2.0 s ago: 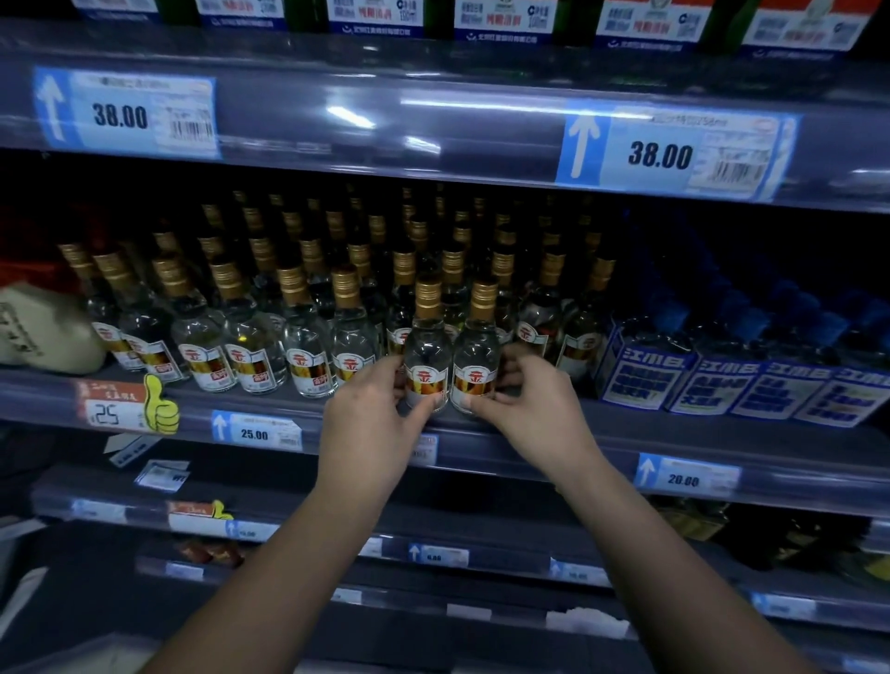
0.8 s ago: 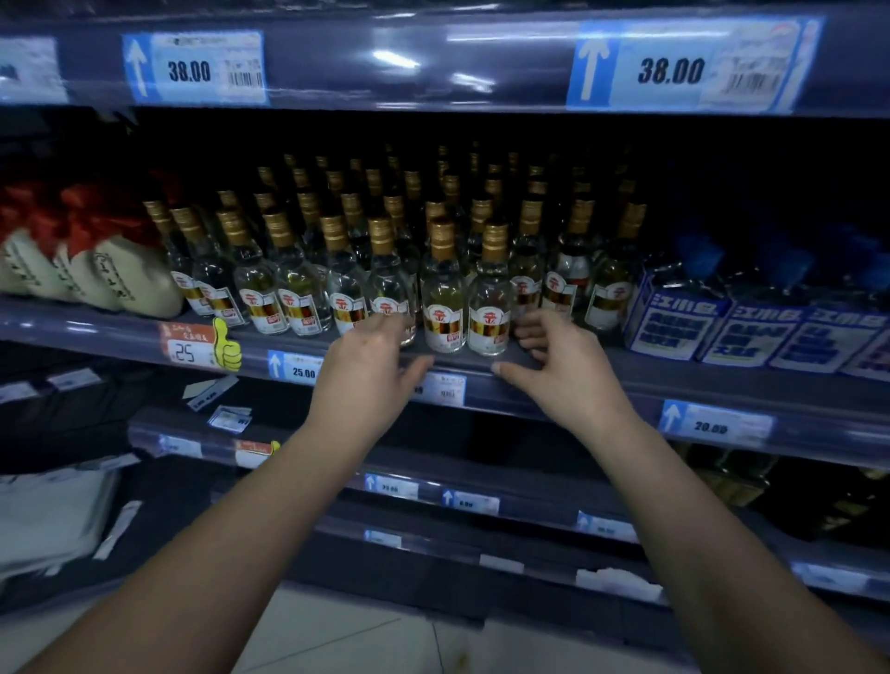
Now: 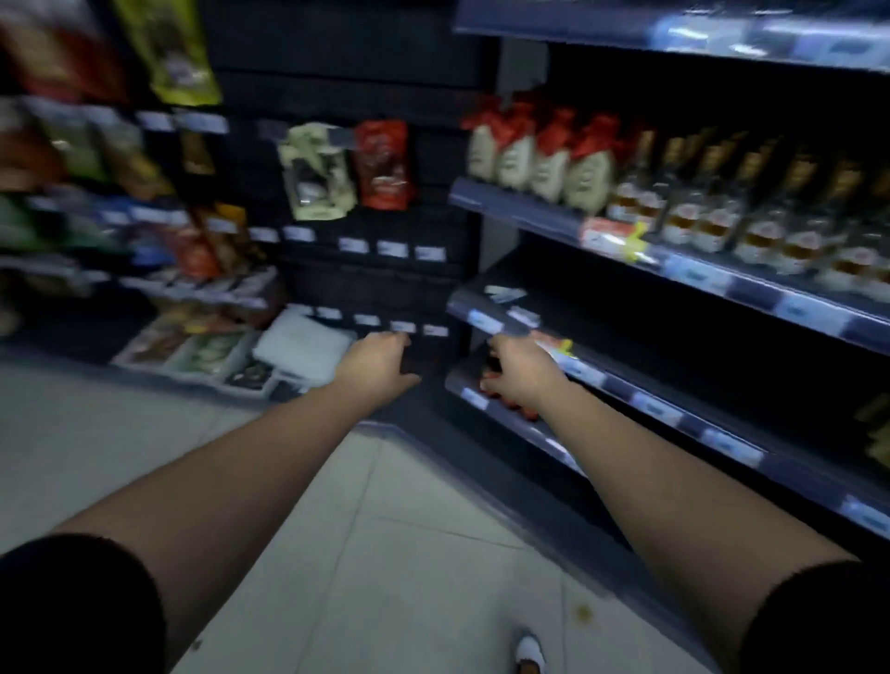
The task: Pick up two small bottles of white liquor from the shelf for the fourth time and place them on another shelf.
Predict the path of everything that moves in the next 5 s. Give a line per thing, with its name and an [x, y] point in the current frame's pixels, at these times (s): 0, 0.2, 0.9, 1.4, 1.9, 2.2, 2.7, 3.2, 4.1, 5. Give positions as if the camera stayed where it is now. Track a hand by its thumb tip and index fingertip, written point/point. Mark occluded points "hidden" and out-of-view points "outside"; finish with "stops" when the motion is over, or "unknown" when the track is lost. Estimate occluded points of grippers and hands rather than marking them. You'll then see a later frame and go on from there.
left hand: [422, 378]/[408, 346] [235, 411]/[219, 386] outside unknown
right hand: [489, 387]/[499, 367] [314, 403]/[326, 367] outside unknown

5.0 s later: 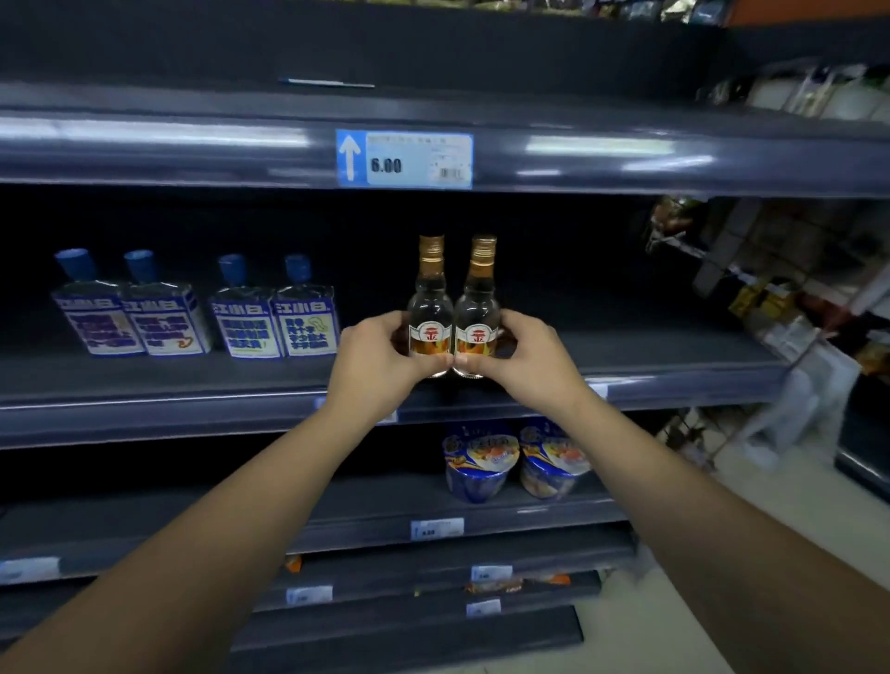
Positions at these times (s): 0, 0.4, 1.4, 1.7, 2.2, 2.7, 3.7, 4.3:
small clear gold-capped liquor bottle: [430, 315] [609, 403] outside hidden hidden hidden hidden hidden
small clear gold-capped liquor bottle: [477, 317] [661, 416] hidden hidden hidden hidden hidden hidden
left hand: [455, 359]/[432, 333] [625, 455]/[606, 421] unknown
right hand: [455, 359]/[465, 325] [624, 456]/[636, 427] unknown

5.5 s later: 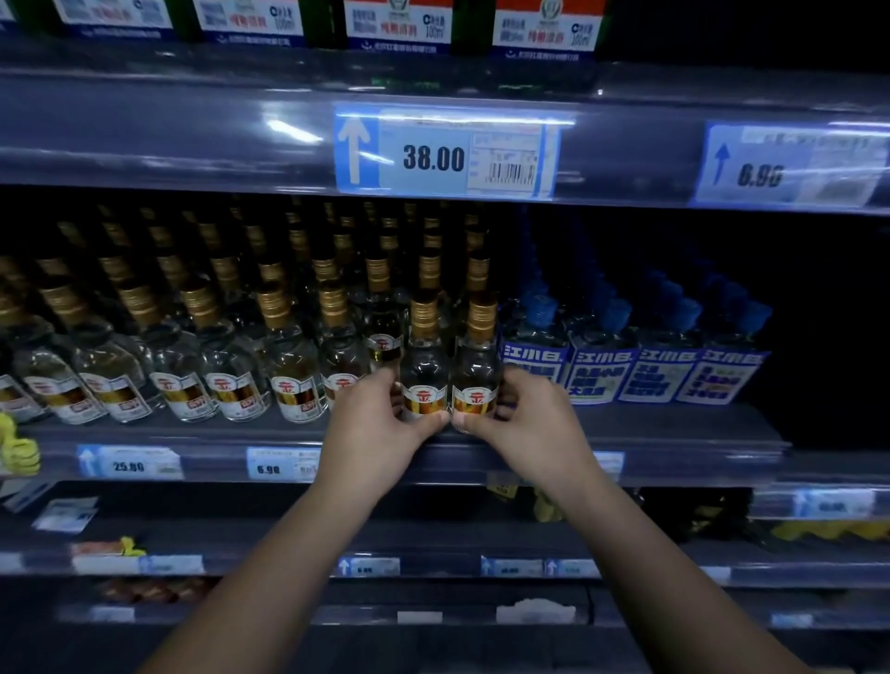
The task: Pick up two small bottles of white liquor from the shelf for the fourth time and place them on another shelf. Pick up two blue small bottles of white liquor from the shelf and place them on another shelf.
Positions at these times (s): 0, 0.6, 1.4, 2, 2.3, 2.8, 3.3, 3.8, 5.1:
small clear gold-capped liquor bottle: [424, 375] [423, 377] [407, 370] [402, 368] [402, 368] [402, 368] [402, 368] hidden hidden
small clear gold-capped liquor bottle: [476, 378] [473, 378] [457, 365] [451, 368] [451, 368] [451, 368] [451, 368] hidden hidden
left hand: [449, 414]/[423, 389] [436, 410]/[402, 372] [425, 401]/[383, 374] [419, 418]/[387, 376] [407, 463]/[391, 411] outside/[262, 614] outside unknown
right hand: [452, 418]/[471, 388] [460, 414]/[485, 385] [436, 396]/[474, 380] [446, 411]/[481, 380] [441, 462]/[476, 408] outside/[426, 588] outside unknown

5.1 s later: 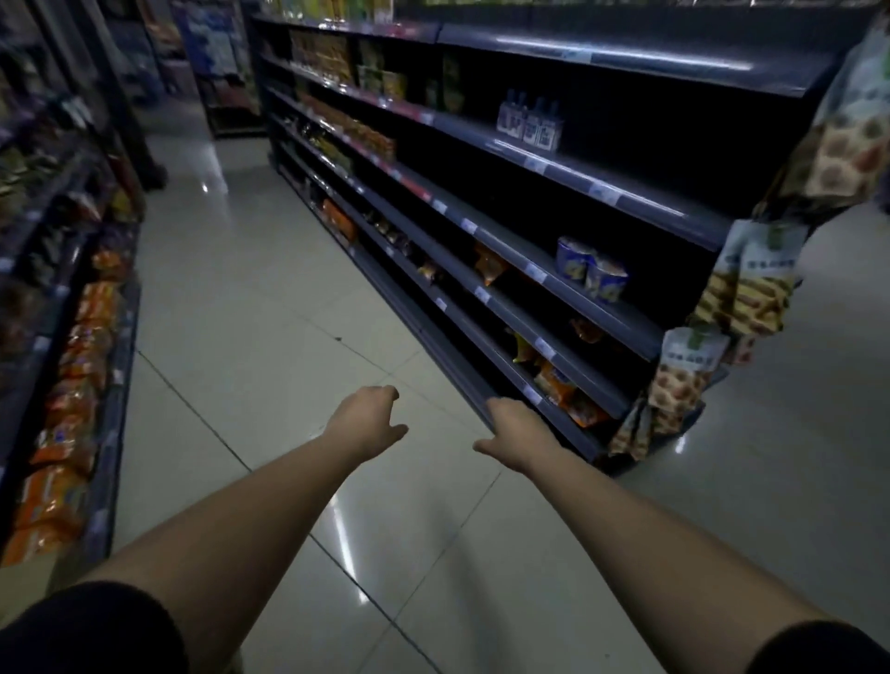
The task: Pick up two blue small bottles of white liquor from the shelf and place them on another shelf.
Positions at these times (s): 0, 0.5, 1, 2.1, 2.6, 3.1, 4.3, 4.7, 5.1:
flat blue-capped liquor bottle with dense label text: [534, 124] [534, 124] [534, 124] [534, 124] [535, 126] [535, 119] [534, 321] outside hidden
flat blue-capped liquor bottle with green doodle label: [549, 129] [549, 129] [549, 129] [554, 134] [556, 137] [557, 130] [492, 324] outside hidden
left hand: [406, 424]/[390, 393] [426, 273]/[415, 258] [456, 191]/[450, 183] [529, 141]/[526, 139] [533, 142]/[532, 137] [531, 135]/[538, 128] [502, 311]/[526, 314] outside unknown
right hand: [474, 444]/[491, 417] [465, 278]/[475, 264] [480, 193]/[493, 184] [544, 149]/[559, 149] [544, 148]/[558, 143] [547, 142]/[556, 136] [476, 336]/[493, 327] outside unknown

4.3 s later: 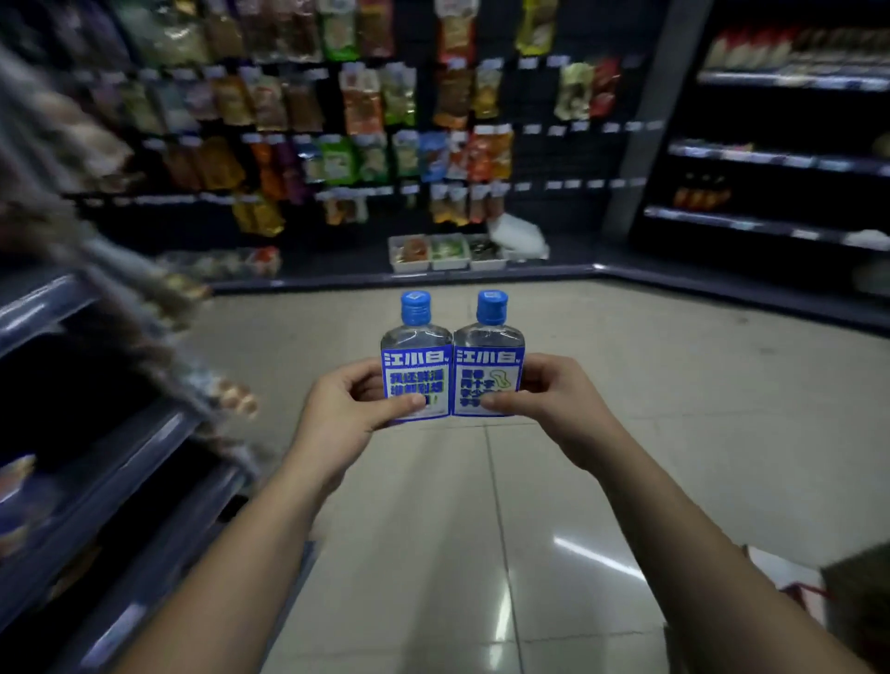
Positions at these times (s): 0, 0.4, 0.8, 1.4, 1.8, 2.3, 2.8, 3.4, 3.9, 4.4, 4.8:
flat blue-capped liquor bottle with dense label text: [417, 366] [669, 248] [736, 191] [840, 135] [877, 108] outside outside outside outside outside outside
flat blue-capped liquor bottle with green doodle label: [488, 366] [736, 248] [786, 192] [884, 132] outside outside outside outside outside outside outside
left hand: [420, 406]/[415, 373] [671, 270]/[670, 253] [732, 206]/[736, 195] [837, 145]/[840, 137] [873, 117]/[876, 110] outside outside outside outside outside outside
right hand: [486, 404]/[479, 376] [720, 279]/[720, 259] [771, 217]/[772, 207] [868, 155]/[871, 146] outside outside outside outside outside outside outside

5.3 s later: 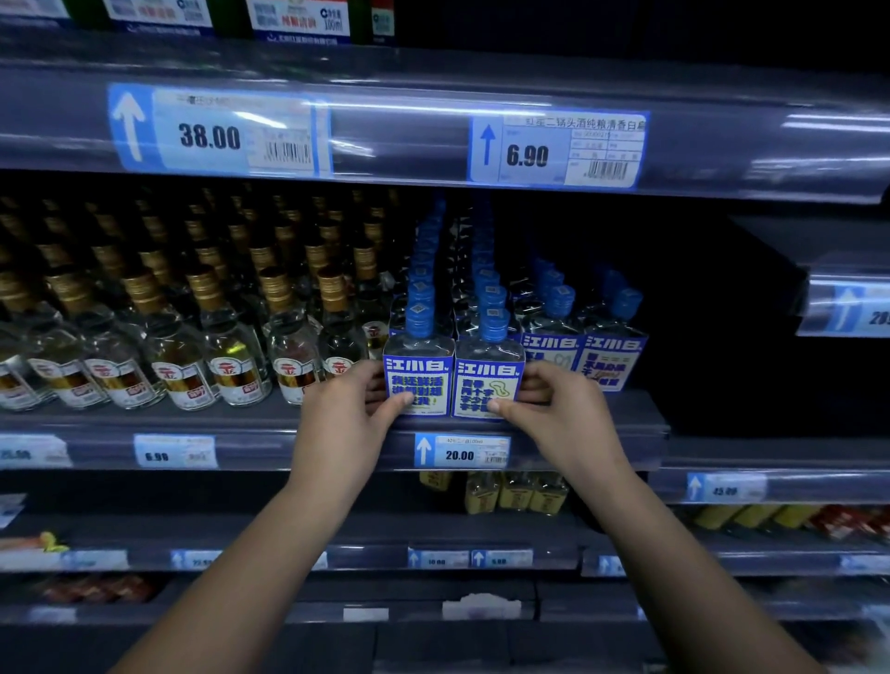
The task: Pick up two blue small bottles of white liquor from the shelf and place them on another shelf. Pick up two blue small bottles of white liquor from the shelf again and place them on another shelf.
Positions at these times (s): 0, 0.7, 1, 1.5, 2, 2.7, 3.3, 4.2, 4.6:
left hand: [411, 391]/[399, 365] [398, 414]/[383, 374] [387, 512]/[367, 439] outside unknown
right hand: [489, 404]/[509, 373] [507, 437]/[547, 382] [510, 545]/[535, 451] outside unknown

